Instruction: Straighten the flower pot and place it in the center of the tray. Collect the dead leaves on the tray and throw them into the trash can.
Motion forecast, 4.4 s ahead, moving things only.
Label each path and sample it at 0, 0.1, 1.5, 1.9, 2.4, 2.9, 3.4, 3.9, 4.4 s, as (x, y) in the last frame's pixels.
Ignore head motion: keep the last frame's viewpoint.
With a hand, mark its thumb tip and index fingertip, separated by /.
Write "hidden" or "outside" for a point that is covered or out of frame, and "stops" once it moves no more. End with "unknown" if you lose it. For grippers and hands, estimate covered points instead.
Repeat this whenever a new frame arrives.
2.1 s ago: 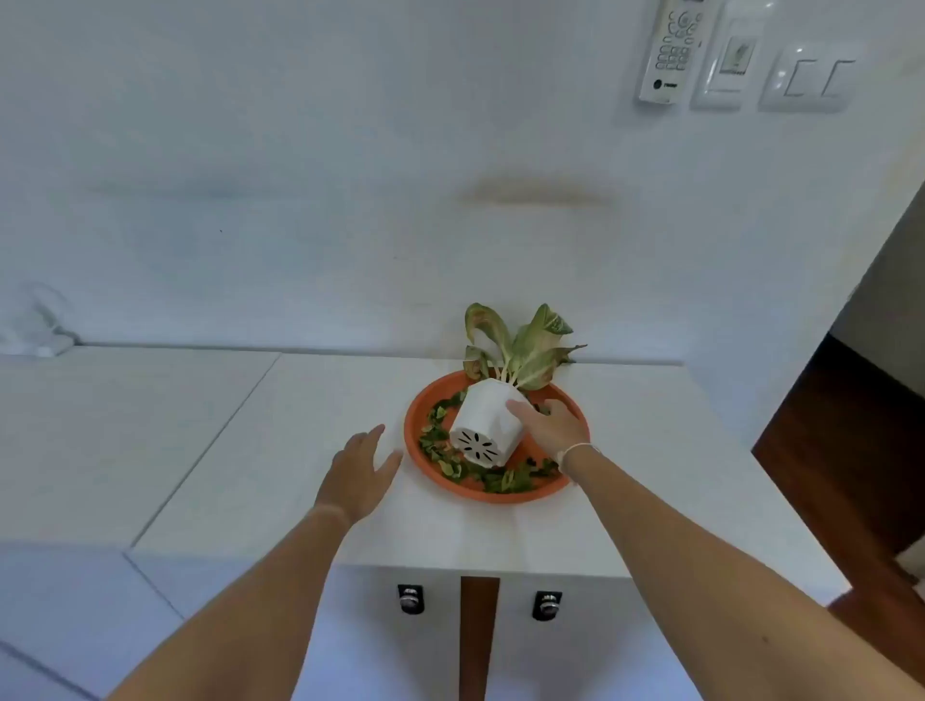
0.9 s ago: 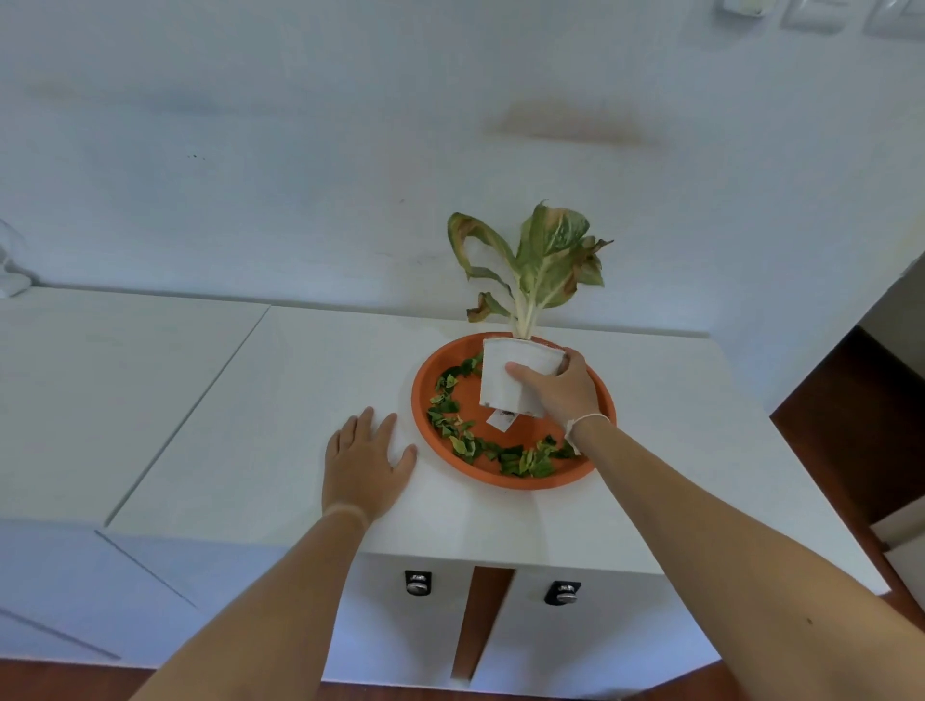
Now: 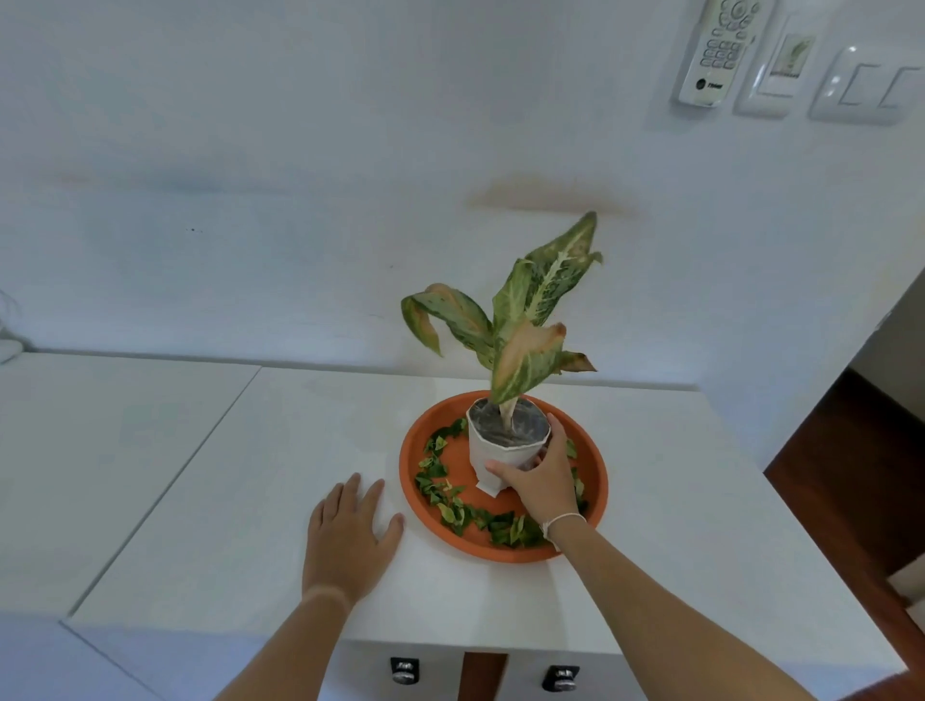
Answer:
left hand: (396, 514)/(378, 472) (396, 516)/(377, 473) (398, 512)/(377, 475) (400, 511)/(376, 476) (400, 511)/(377, 477) (397, 512)/(378, 476) (402, 515)/(382, 480) (464, 507)/(443, 466) (480, 512)/(454, 450)
right hand: (487, 465)/(543, 411) (491, 472)/(541, 412) (502, 456)/(538, 406) (498, 462)/(535, 410) (497, 461)/(536, 409) (503, 471)/(547, 413) (515, 484)/(558, 423) (529, 527)/(568, 456) (509, 532)/(555, 454)

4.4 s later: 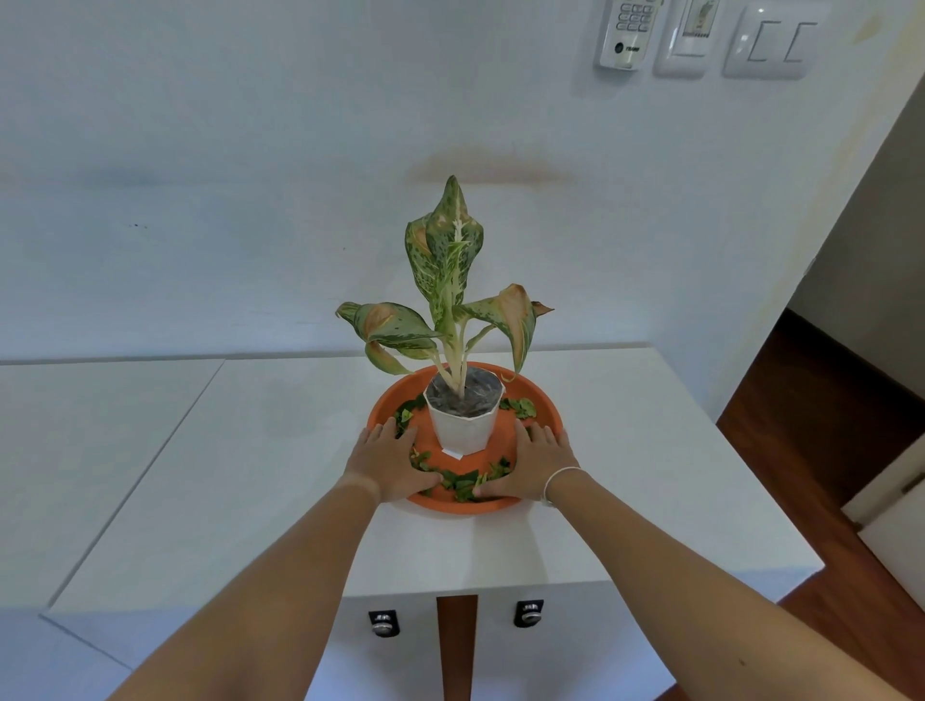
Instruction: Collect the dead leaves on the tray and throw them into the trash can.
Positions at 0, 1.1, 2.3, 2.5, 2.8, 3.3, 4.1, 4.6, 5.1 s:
bunch of green leaf scraps: (425, 465) (442, 476) (412, 449) (405, 447) (399, 450) (395, 448) (404, 473) (410, 463) (410, 461)
bunch of dark green leaf scraps: (477, 481) (469, 485) (532, 456) (538, 459) (538, 459) (537, 469) (482, 481) (451, 488) (440, 488)
left hand: (444, 473)/(418, 419) (435, 483)/(449, 493) (399, 457)/(408, 443) (392, 456)/(402, 444) (393, 445)/(391, 446) (388, 453)/(399, 439) (415, 453)/(400, 466) (406, 456)/(400, 462) (403, 450)/(401, 460)
right hand: (472, 488)/(514, 414) (471, 485)/(463, 495) (533, 457)/(528, 443) (534, 438)/(534, 446) (528, 434)/(538, 448) (510, 454)/(499, 449) (476, 492)/(495, 483) (456, 479)/(469, 481) (436, 486)/(457, 475)

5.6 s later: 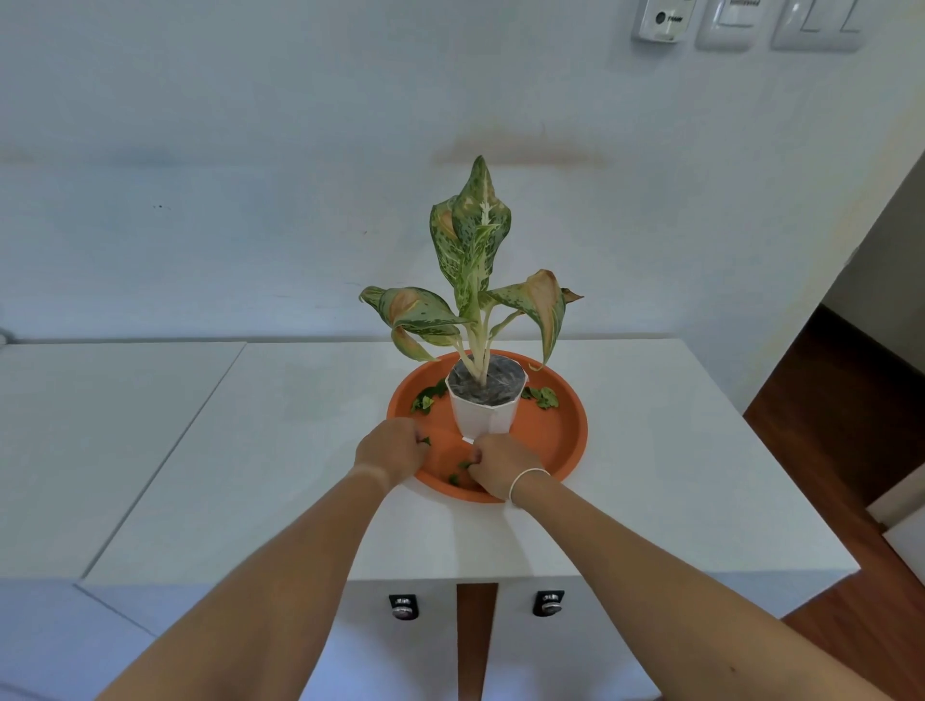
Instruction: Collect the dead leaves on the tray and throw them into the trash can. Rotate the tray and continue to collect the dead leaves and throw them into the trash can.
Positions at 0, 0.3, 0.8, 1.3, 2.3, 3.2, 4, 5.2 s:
bunch of green leaf scraps: (423, 441) (416, 441) (404, 442) (413, 424) hidden hidden outside hidden
bunch of dark green leaf scraps: (462, 468) (454, 469) (450, 475) (487, 441) (757, 545) outside outside hidden
left hand: (421, 437)/(421, 450) (411, 436)/(413, 445) (405, 435)/(402, 444) (416, 423)/(414, 441) (666, 461)/(646, 485) (894, 666)/(891, 693) outside outside
right hand: (476, 462)/(474, 466) (459, 463)/(458, 465) (455, 470)/(456, 471) (490, 449)/(489, 457) (737, 504)/(757, 530) outside outside outside

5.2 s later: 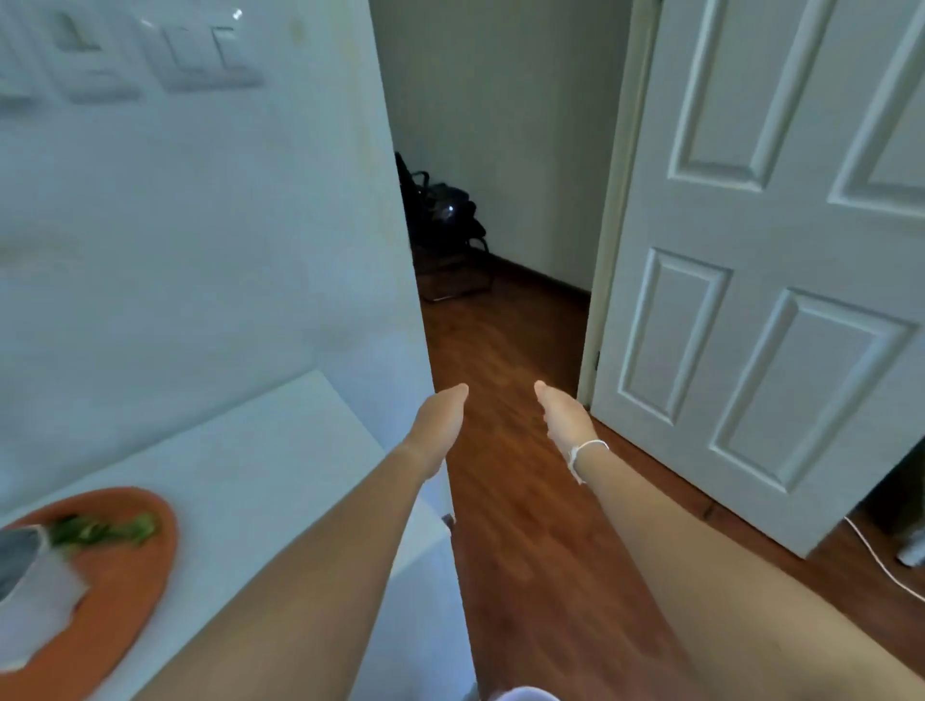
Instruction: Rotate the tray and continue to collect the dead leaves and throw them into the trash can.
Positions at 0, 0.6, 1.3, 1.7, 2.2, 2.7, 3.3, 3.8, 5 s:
plant in white pot: (22, 593) (22, 593) (22, 593) (20, 588) (43, 595) (16, 580) (54, 596) (31, 578) (17, 589)
round orange tray: (65, 600) (65, 600) (65, 600) (63, 610) (79, 621) (51, 609) (79, 628) (56, 605) (41, 617)
left hand: (466, 385)/(467, 389) (81, 567)/(122, 553) outside outside outside outside outside outside outside
right hand: (537, 383)/(539, 389) (185, 497)/(209, 462) (79, 624)/(124, 566) (148, 565)/(182, 527) (183, 572)/(173, 583) (123, 632)/(112, 633) (181, 588)/(171, 595) (146, 633)/(125, 636) (138, 640)/(127, 632)

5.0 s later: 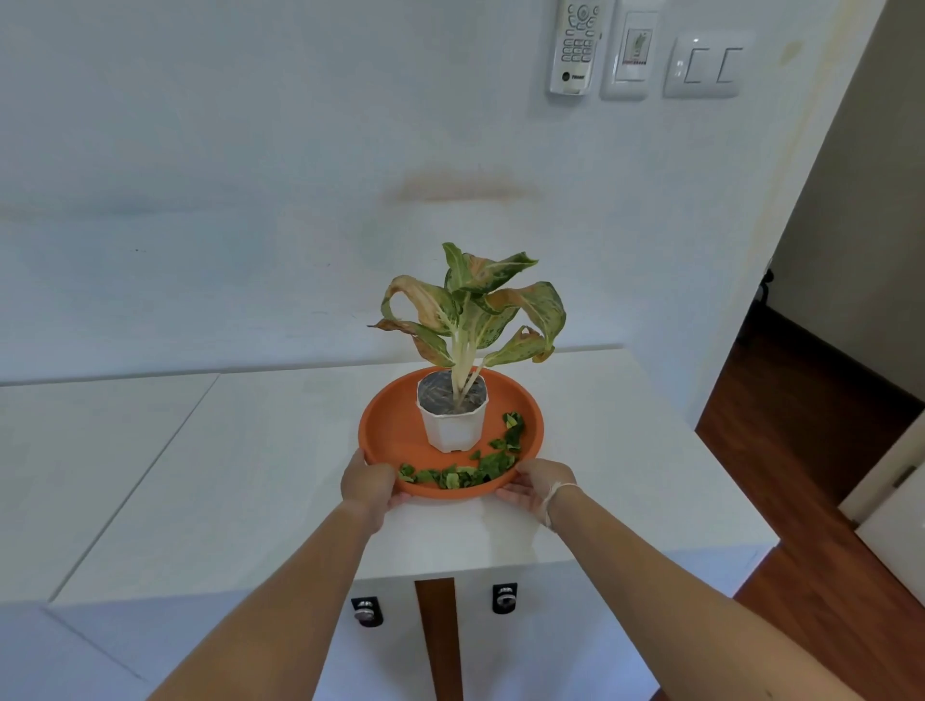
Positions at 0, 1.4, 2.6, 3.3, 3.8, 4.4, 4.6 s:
clump of green leaf scraps: (431, 476) (452, 474) (461, 484) (456, 480) (436, 467) (406, 451) (404, 442)
clump of dark green leaf scraps: (502, 449) (489, 421) (464, 429) (477, 427) (487, 415) (506, 424) (503, 420)
left hand: (395, 475)/(377, 447) (465, 474)/(429, 481) (444, 473)/(455, 485) (432, 472)/(449, 476) (430, 458)/(449, 450) (404, 454)/(410, 450) (405, 446)/(403, 448)
right hand: (513, 478)/(505, 469) (484, 474)/(503, 410) (473, 475)/(466, 473) (497, 454)/(485, 450) (501, 445)/(485, 432) (508, 416)/(525, 436) (502, 417)/(512, 433)

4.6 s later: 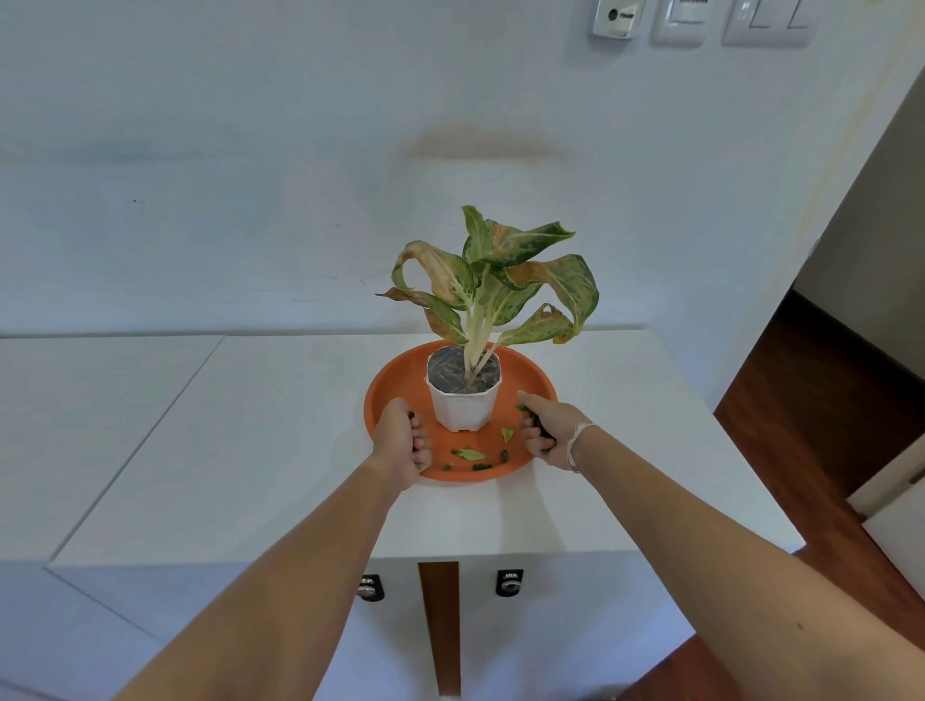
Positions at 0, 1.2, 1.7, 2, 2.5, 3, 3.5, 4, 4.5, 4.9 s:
clump of green leaf scraps: (412, 419) hidden hidden hidden hidden (461, 450) (440, 435) (422, 418) (405, 421) (388, 413)
clump of dark green leaf scraps: (536, 425) hidden hidden hidden (528, 432) hidden hidden hidden (480, 439) (503, 431)
left hand: (413, 424)/(410, 426) (408, 394)/(410, 423) (429, 413)/(446, 417) (452, 454)/(459, 437) (454, 458)/(472, 445) (461, 441)/(463, 449) (432, 426)/(436, 437) (417, 411)/(413, 427) (392, 413)/(391, 429) (381, 416)/(375, 424)
right hand: (516, 398)/(526, 416) (487, 447)/(507, 444) (478, 434)/(490, 431) (500, 420)/(509, 432) (512, 424)/(517, 422) (493, 433)/(500, 446) (477, 462)/(490, 458) (469, 455)/(484, 451) (465, 422)/(474, 434) (493, 421)/(491, 424)

